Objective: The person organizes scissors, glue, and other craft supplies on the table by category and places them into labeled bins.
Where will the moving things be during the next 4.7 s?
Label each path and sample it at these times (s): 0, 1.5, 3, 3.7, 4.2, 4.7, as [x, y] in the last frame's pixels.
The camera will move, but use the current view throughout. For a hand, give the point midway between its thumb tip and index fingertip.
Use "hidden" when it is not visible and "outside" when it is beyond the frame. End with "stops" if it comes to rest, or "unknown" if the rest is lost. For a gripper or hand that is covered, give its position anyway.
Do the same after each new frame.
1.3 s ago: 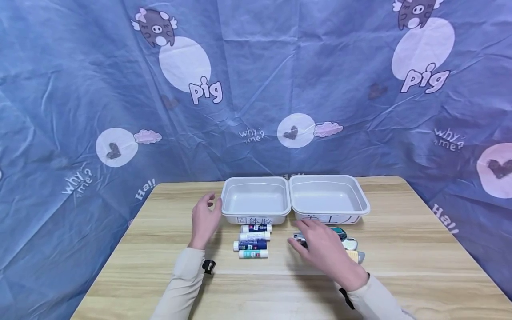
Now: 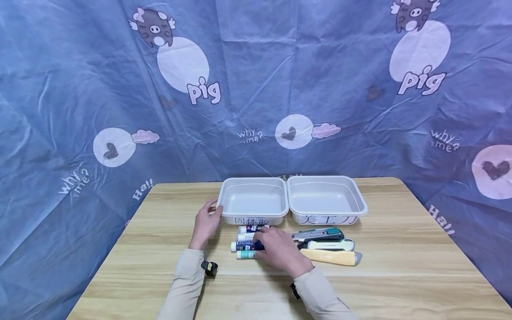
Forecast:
teal and white glue stick: [250, 254] [247, 256] [247, 249] [248, 240] [250, 231] [254, 226]
right hand: [258, 252] [259, 260] [257, 252] [259, 244] [261, 236] [265, 231]

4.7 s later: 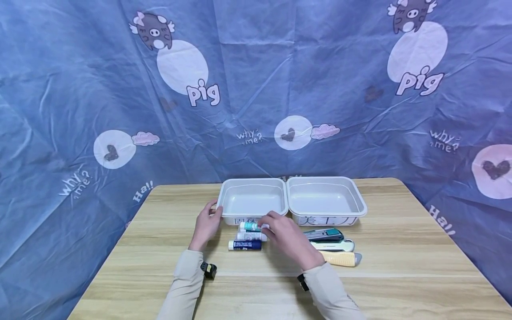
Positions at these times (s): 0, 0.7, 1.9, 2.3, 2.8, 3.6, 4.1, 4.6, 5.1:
teal and white glue stick: [254, 227] [261, 218] [271, 214] [273, 213] [272, 212] [274, 209] [267, 211] stops
right hand: [264, 231] [272, 224] [282, 220] [282, 219] [282, 217] [283, 213] [279, 215] [270, 226] [260, 236]

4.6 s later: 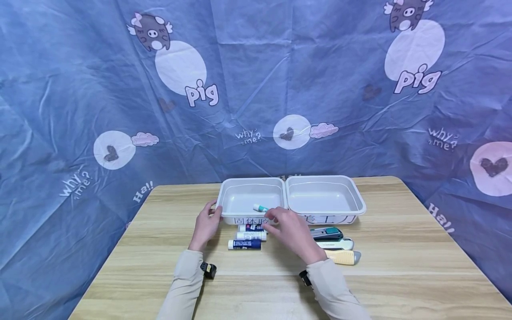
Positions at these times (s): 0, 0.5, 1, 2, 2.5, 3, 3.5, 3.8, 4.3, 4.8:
right hand: [268, 225] [259, 235] [257, 244] [259, 248] [258, 251] [258, 250] [258, 246] [259, 244] [260, 242] [260, 239]

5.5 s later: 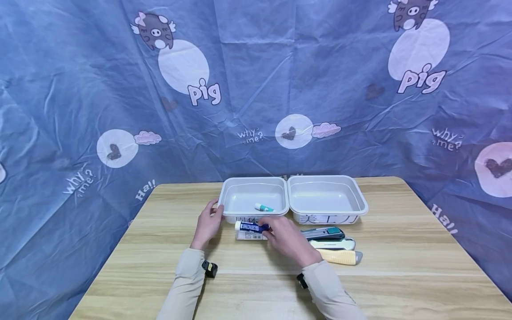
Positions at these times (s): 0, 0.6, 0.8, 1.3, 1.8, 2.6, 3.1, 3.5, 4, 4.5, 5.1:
dark blue glue stick: [252, 228] [256, 221] [259, 219] [262, 217] [270, 211] [272, 208] [272, 207] [278, 207] [264, 205] stops
right hand: [265, 232] [269, 227] [272, 225] [277, 221] [283, 217] [286, 213] [286, 212] [286, 211] [283, 213] [273, 220] [266, 228]

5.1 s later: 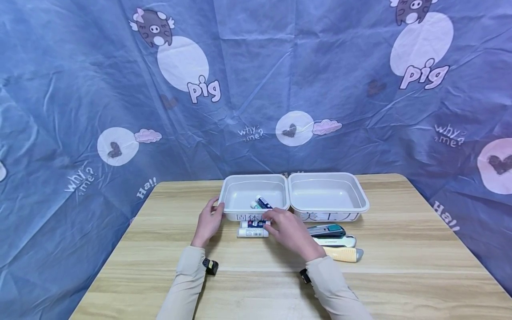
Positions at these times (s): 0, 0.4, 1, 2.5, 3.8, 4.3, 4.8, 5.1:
right hand: [267, 225] [265, 228] [261, 234] [264, 241] [268, 237] [267, 233] [268, 229] [270, 227]

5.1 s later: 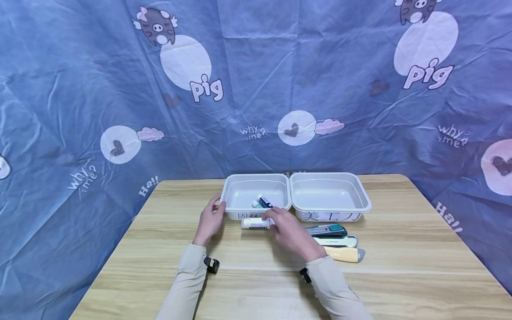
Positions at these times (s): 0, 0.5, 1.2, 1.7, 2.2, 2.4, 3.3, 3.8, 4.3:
white glue stick: [258, 222] [261, 218] [266, 213] [274, 207] [278, 205] stops
right hand: [272, 226] [274, 222] [279, 218] [288, 213] [293, 210] [295, 210] [294, 209] [293, 208] [291, 206]

